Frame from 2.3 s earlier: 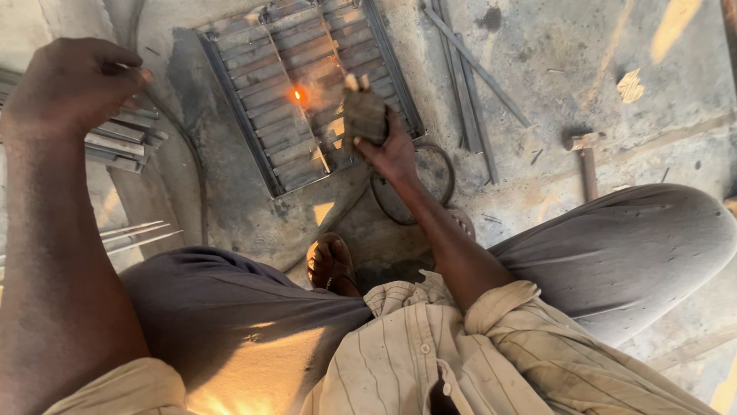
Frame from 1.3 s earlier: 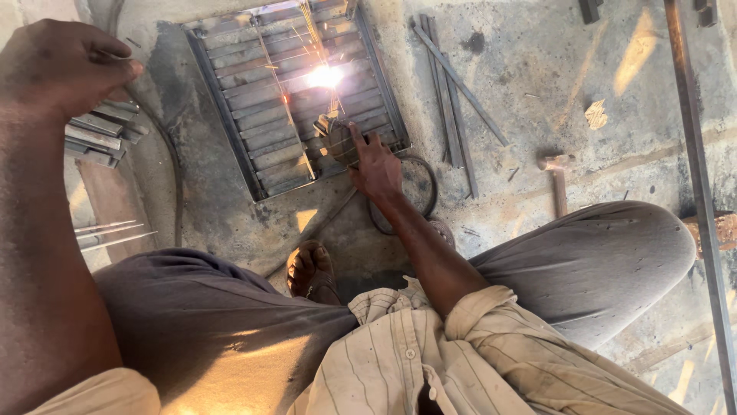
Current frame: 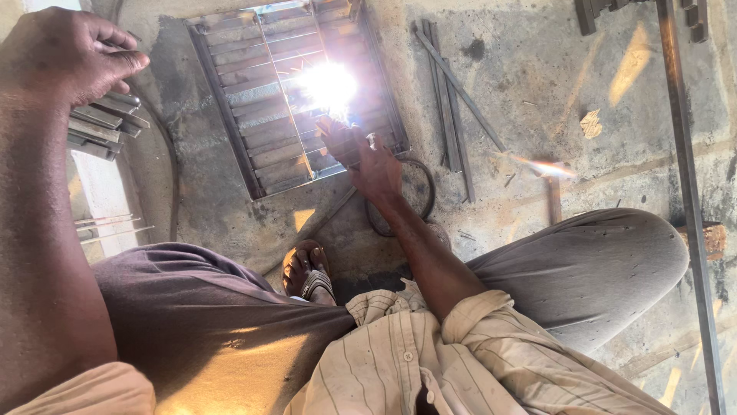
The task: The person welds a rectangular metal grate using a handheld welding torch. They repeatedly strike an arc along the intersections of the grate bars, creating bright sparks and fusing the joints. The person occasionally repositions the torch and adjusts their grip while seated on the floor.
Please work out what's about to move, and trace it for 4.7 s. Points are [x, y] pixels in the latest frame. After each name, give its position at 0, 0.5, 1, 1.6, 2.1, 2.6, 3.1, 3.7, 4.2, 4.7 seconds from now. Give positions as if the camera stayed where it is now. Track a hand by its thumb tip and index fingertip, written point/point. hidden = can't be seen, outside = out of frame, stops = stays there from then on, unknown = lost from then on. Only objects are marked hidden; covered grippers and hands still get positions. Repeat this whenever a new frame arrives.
cloth-wrapped welding electrode holder: [344, 144] [343, 143] [342, 142] [341, 143] [341, 143] [374, 139] [367, 152] [366, 157] [368, 169] [368, 161]
left hand: [144, 52]/[126, 42] [145, 51]/[129, 38] [136, 51]/[118, 37] [142, 53]/[123, 38] [140, 53]/[124, 42] [156, 54]/[135, 38] [147, 59]/[128, 43] [146, 63]/[131, 48] [152, 66]/[137, 53] [154, 64]/[139, 50]
right hand: [351, 171]/[357, 124] [351, 170]/[355, 124] [349, 169]/[353, 122] [348, 169]/[353, 123] [341, 162]/[354, 124] [370, 140]/[378, 130] [368, 146]/[360, 146] [368, 148]/[358, 149] [367, 151]/[358, 149] [367, 143]/[357, 152]

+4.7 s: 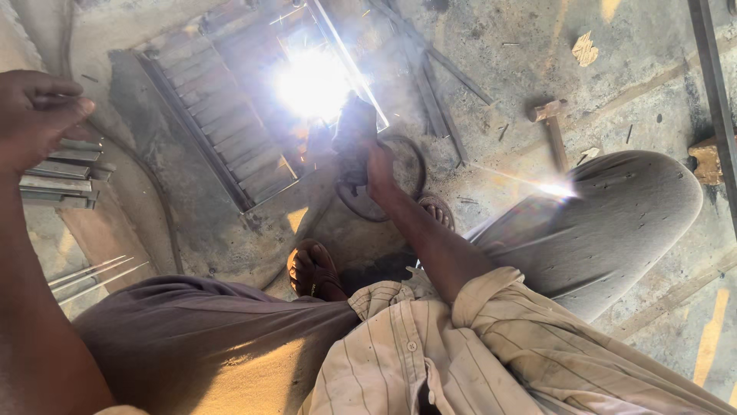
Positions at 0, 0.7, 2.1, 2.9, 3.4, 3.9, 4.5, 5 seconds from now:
cloth-wrapped welding electrode holder: [355, 137] [355, 135] [359, 135] [364, 129] [332, 169] [343, 160] stops
left hand: [113, 86]/[97, 74] [102, 94]/[86, 77] [105, 94]/[83, 81] [115, 84]/[95, 71] [133, 85]/[111, 67] [135, 76]/[114, 61] [140, 75]/[120, 61] [147, 77]/[129, 62]
right hand: [349, 119]/[341, 130] [354, 128]/[341, 132] [355, 122]/[339, 127] [358, 119]/[353, 115] [344, 194]/[335, 147] [352, 185]/[350, 135] stops

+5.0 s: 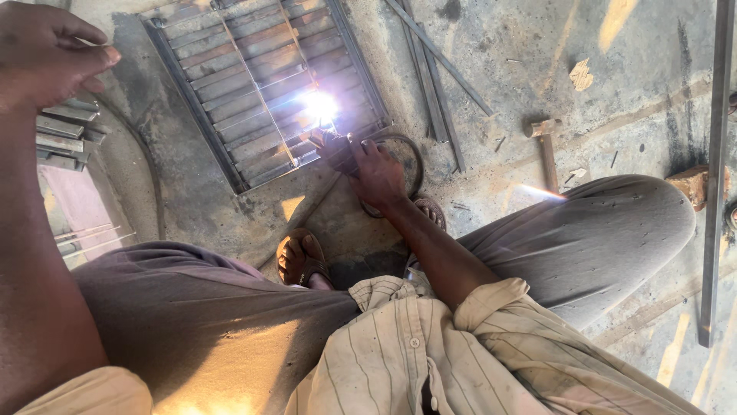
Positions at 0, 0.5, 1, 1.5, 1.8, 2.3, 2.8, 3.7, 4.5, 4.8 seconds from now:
cloth-wrapped welding electrode holder: [340, 153] [340, 153] [340, 152] [341, 153] [342, 152] [341, 149] [343, 149] [383, 151] [375, 161] [375, 162]
left hand: [139, 42]/[120, 23] [131, 45]/[114, 30] [137, 39]/[119, 22] [131, 41]/[113, 28] [133, 42]/[113, 26] [137, 36]/[113, 20] [139, 41]/[118, 24] [184, 41]/[161, 16] [188, 45]/[167, 22] [193, 46]/[172, 20]
right hand: [349, 177]/[351, 129] [341, 169]/[354, 134] [349, 177]/[351, 129] [340, 167]/[352, 138] [349, 176]/[352, 131] [345, 170]/[352, 129] [349, 169]/[356, 134] [382, 146]/[376, 150] [375, 152]/[370, 155] [376, 153]/[368, 155]

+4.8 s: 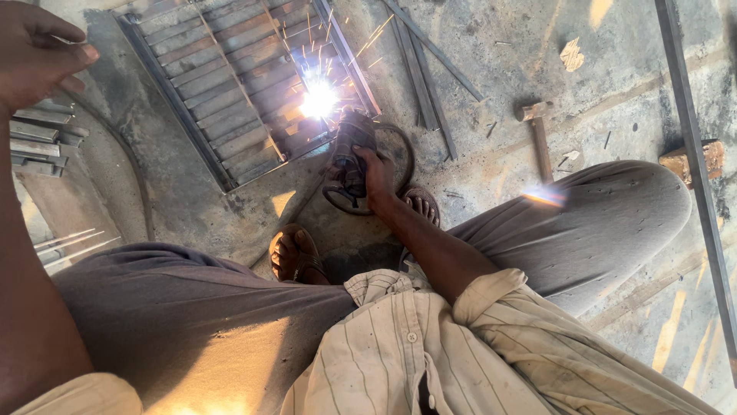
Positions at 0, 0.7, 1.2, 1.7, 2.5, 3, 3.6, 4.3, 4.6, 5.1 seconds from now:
cloth-wrapped welding electrode holder: [354, 150] [353, 150] [353, 153] [351, 153] [351, 154] [359, 150] [315, 166] [312, 176] stops
left hand: [129, 30]/[103, 2] [121, 32]/[97, 7] [125, 35]/[99, 12] [123, 34]/[97, 10] [122, 33]/[97, 9] [120, 34]/[93, 9] [118, 52]/[95, 33] [119, 64]/[97, 43] [117, 62]/[98, 41] [112, 62]/[91, 38]
right hand: [354, 140]/[346, 142] [354, 142]/[347, 148] [354, 142]/[346, 144] [354, 143]/[346, 150] [352, 144]/[347, 150] [354, 139]/[348, 144] [313, 160]/[308, 161] [311, 172]/[306, 176] [311, 173]/[306, 183] [313, 173]/[305, 175]

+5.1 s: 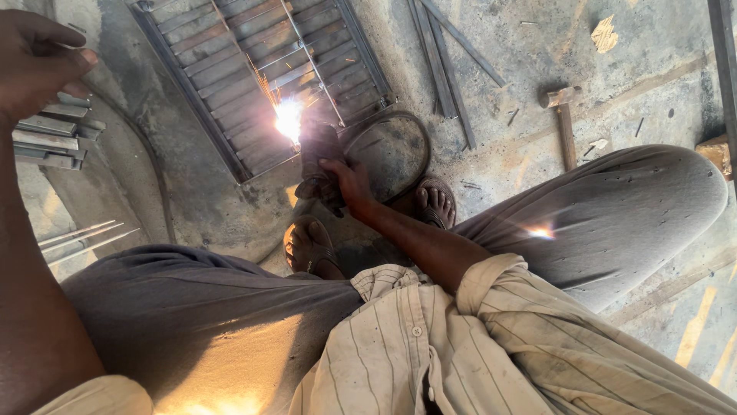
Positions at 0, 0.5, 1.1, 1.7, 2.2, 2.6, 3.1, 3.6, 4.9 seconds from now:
cloth-wrapped welding electrode holder: [320, 158] [320, 158] [320, 160] [319, 158] [318, 158] [317, 133] [319, 138] hidden [316, 145]
left hand: [115, 41]/[94, 17] [113, 38]/[91, 15] [117, 38]/[96, 16] [119, 37]/[95, 19] [111, 36]/[92, 12] [102, 40]/[87, 21] [114, 66]/[94, 47] [104, 67]/[95, 53] [92, 62]/[78, 43]
right hand: [322, 155]/[313, 157] [321, 155]/[313, 158] [319, 153]/[311, 160] [318, 149]/[310, 153] [315, 148]/[306, 152] [314, 125]/[302, 120] [315, 129]/[307, 132] [311, 133]/[303, 136] [314, 129]/[308, 138]

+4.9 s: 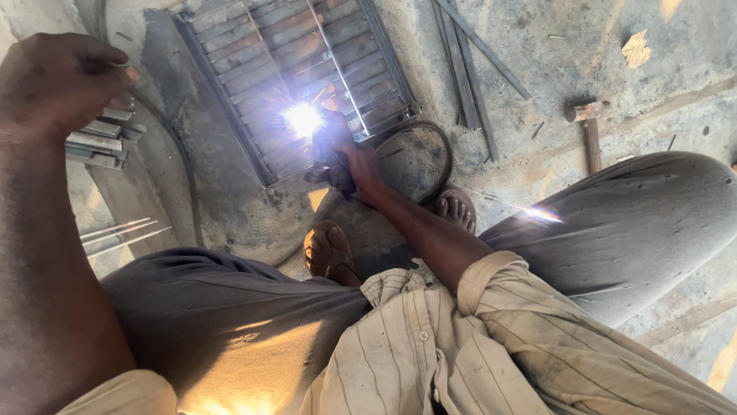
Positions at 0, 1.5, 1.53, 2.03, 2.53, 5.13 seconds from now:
cloth-wrapped welding electrode holder: [334, 150] [333, 144] [333, 144] [334, 146] hidden [714, 171]
right hand: [332, 135]/[326, 144] [334, 137]/[327, 142] [334, 136]/[327, 141] [333, 135]/[326, 140] [339, 132]/[327, 138] outside/[714, 151]

